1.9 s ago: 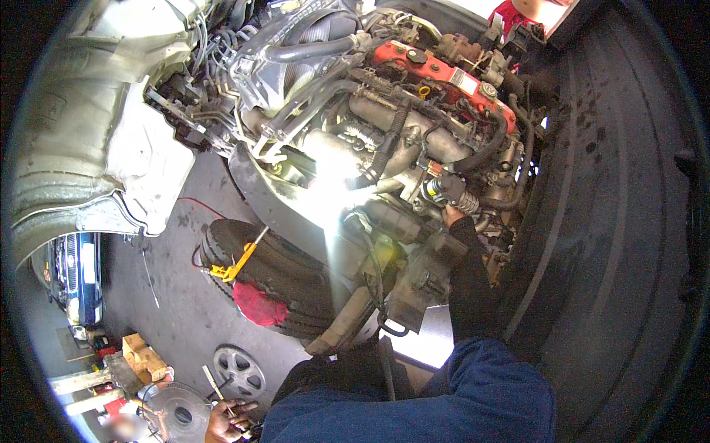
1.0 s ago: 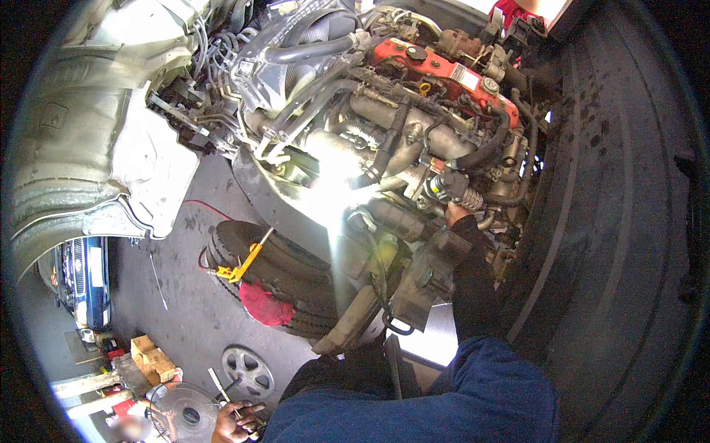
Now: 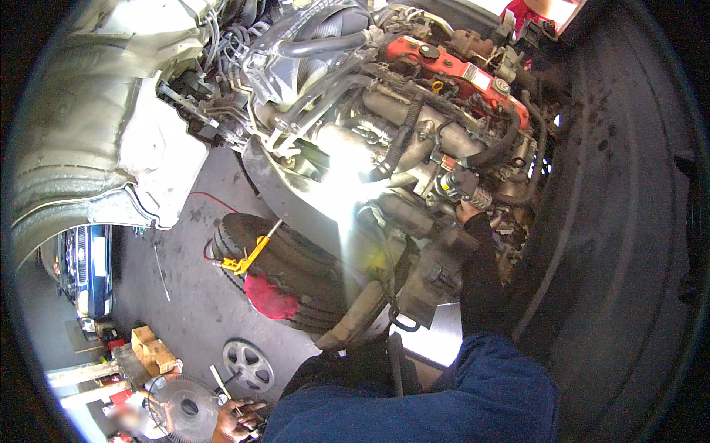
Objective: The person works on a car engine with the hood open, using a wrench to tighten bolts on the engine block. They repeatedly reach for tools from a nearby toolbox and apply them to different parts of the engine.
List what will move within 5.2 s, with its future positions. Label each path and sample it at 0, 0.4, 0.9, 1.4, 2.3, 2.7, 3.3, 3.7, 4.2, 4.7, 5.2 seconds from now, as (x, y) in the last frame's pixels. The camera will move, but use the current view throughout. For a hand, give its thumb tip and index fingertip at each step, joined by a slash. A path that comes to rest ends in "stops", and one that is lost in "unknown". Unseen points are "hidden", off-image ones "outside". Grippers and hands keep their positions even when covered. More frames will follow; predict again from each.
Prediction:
ratchet wrench with extension bar: (237, 412) (238, 416) (239, 418) (239, 416) (242, 422) (241, 419) (240, 421) (241, 419) (240, 416) (239, 413) (250, 343)
chrome socket: (214, 371) (214, 376) (214, 379) (214, 377) (217, 383) (218, 380) (216, 382) (218, 380) (218, 377) (218, 373) (229, 254)
left hand: (241, 402)/(249, 405) (241, 406)/(249, 408) (242, 409)/(249, 410) (244, 408)/(249, 410) (245, 413)/(253, 414) (245, 410)/(252, 412) (245, 413)/(251, 413) (245, 411)/(252, 412) (245, 408)/(252, 409) (242, 403)/(250, 407) (247, 312)/(260, 320)
right hand: (453, 204)/(454, 193) (454, 208)/(455, 200) (459, 206)/(460, 197) (460, 207)/(462, 198) (461, 206)/(464, 199) (463, 205)/(465, 200) (458, 202)/(459, 196) (460, 200)/(462, 194) (457, 198)/(461, 192) (458, 196)/(462, 191) (463, 241)/(457, 234)

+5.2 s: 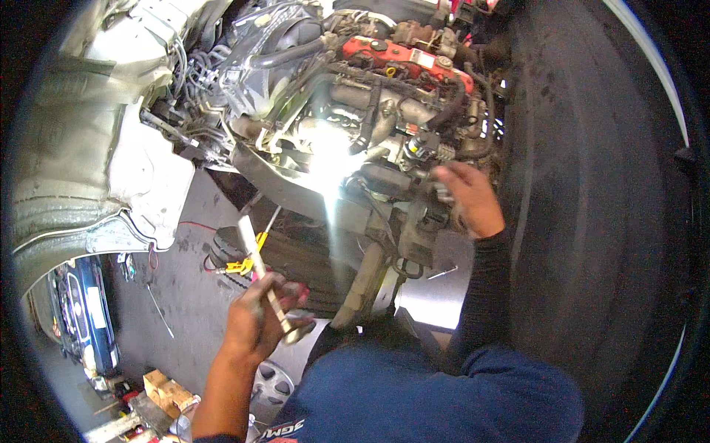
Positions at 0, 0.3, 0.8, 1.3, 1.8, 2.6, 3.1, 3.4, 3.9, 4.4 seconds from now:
ratchet wrench with extension bar: (277, 310) (373, 285) (496, 201) (474, 206) (457, 198) (475, 213) (437, 241) (224, 371) outside outside
chrome socket: (246, 229) (352, 164) (466, 120) (418, 173) (406, 171) (422, 174) (399, 145) (204, 364) outside hidden
left hand: (270, 279)/(283, 286) (382, 251)/(395, 251) (475, 248)/(465, 232) (486, 254)/(479, 247) (475, 238)/(466, 231) (478, 261)/(473, 246) (413, 308)/(405, 267) (202, 391)/(201, 367) outside outside
right hand: (437, 177)/(432, 178) (353, 212)/(357, 224) (469, 142)/(469, 155) (450, 190)/(448, 185) (428, 181)/(427, 177) (447, 186)/(448, 183) (433, 166)/(418, 177) (221, 355)/(235, 357) outside outside

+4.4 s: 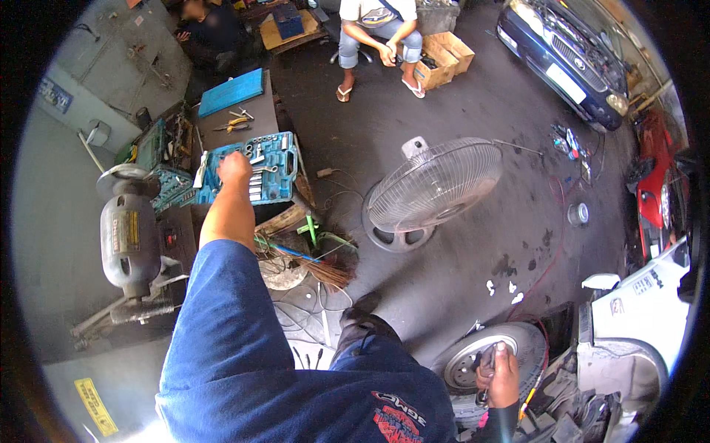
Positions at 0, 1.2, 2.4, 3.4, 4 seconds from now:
ratchet wrench with extension bar: (488, 371) (492, 369) outside outside outside
chrome socket: hidden (502, 359) outside outside outside
left hand: (243, 162)/(240, 161) (493, 375)/(503, 369) outside outside outside
right hand: (503, 343)/(489, 363) (493, 376)/(477, 370) outside outside outside

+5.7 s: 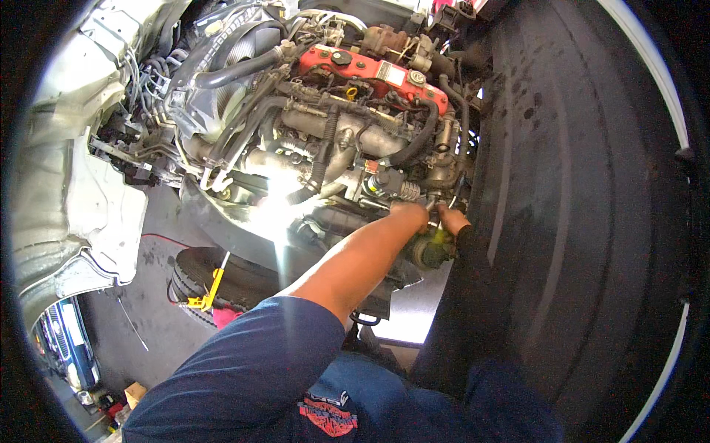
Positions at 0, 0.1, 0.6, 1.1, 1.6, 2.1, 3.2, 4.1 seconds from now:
ratchet wrench with extension bar: (430, 208) (432, 208) (432, 209) (422, 211) (428, 218) (427, 209) (427, 219) (420, 225)
left hand: (420, 234)/(416, 222) (421, 226)/(416, 215) (417, 224)/(414, 216) (389, 199)/(387, 202) (378, 199)/(376, 195) (379, 193)/(376, 192) (375, 190)/(375, 193) (355, 154)/(349, 152)

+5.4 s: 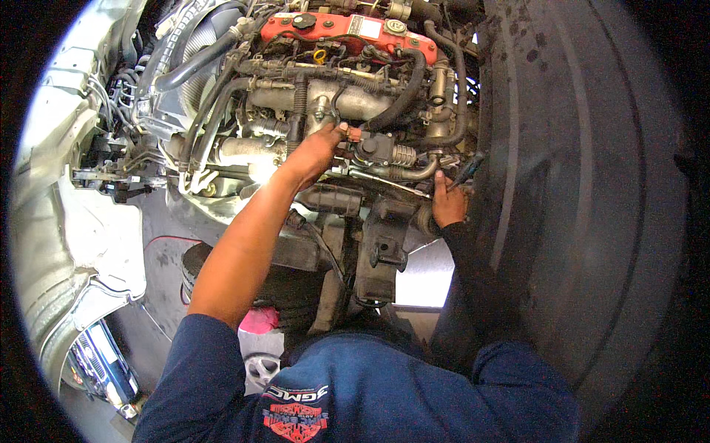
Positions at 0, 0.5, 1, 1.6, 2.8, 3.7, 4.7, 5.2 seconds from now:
ratchet wrench with extension bar: (427, 195) (424, 197) (422, 197) (421, 194) (433, 185) (431, 182) (435, 177) (437, 178)
left hand: (344, 123)/(350, 133) (345, 127)/(352, 133) (354, 131)/(328, 128) (359, 127)/(328, 135) (370, 185)/(375, 175) (444, 188)/(442, 195) (425, 173)/(420, 181) (418, 171)/(408, 181)
right hand: (439, 173)/(436, 186) (438, 175)/(433, 184) (437, 175)/(432, 183) (431, 174)/(429, 185) (434, 157)/(439, 171) (431, 166)/(440, 168) (441, 173)/(444, 169) (437, 145)/(451, 161)

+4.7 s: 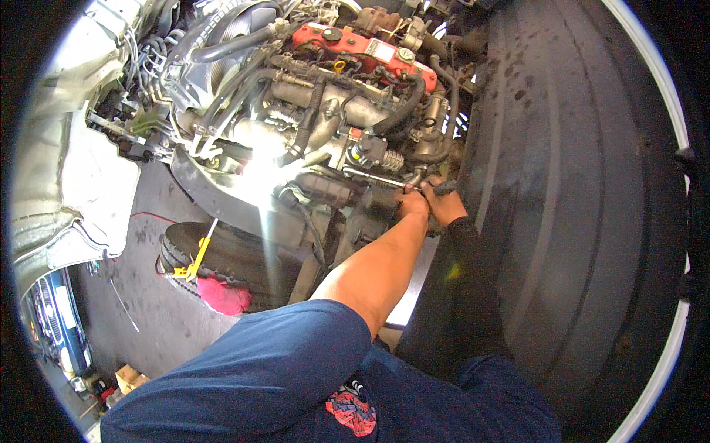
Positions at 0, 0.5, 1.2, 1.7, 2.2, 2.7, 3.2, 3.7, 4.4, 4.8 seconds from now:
left hand: (409, 184)/(404, 192) (403, 182)/(393, 192) (400, 178)/(388, 186) (399, 174)/(391, 186) (399, 175)/(397, 187) (398, 177)/(390, 190) (413, 194)/(402, 187) (403, 187)/(390, 185) (402, 183)/(388, 188) (408, 184)/(393, 183)
right hand: (423, 183)/(427, 182) (424, 161)/(433, 178) (426, 179)/(422, 180) (422, 194)/(422, 184) (424, 196)/(423, 191) (421, 198)/(423, 188) (419, 197)/(421, 189) (418, 196)/(422, 193) (418, 193)/(423, 191) (419, 187)/(426, 189)

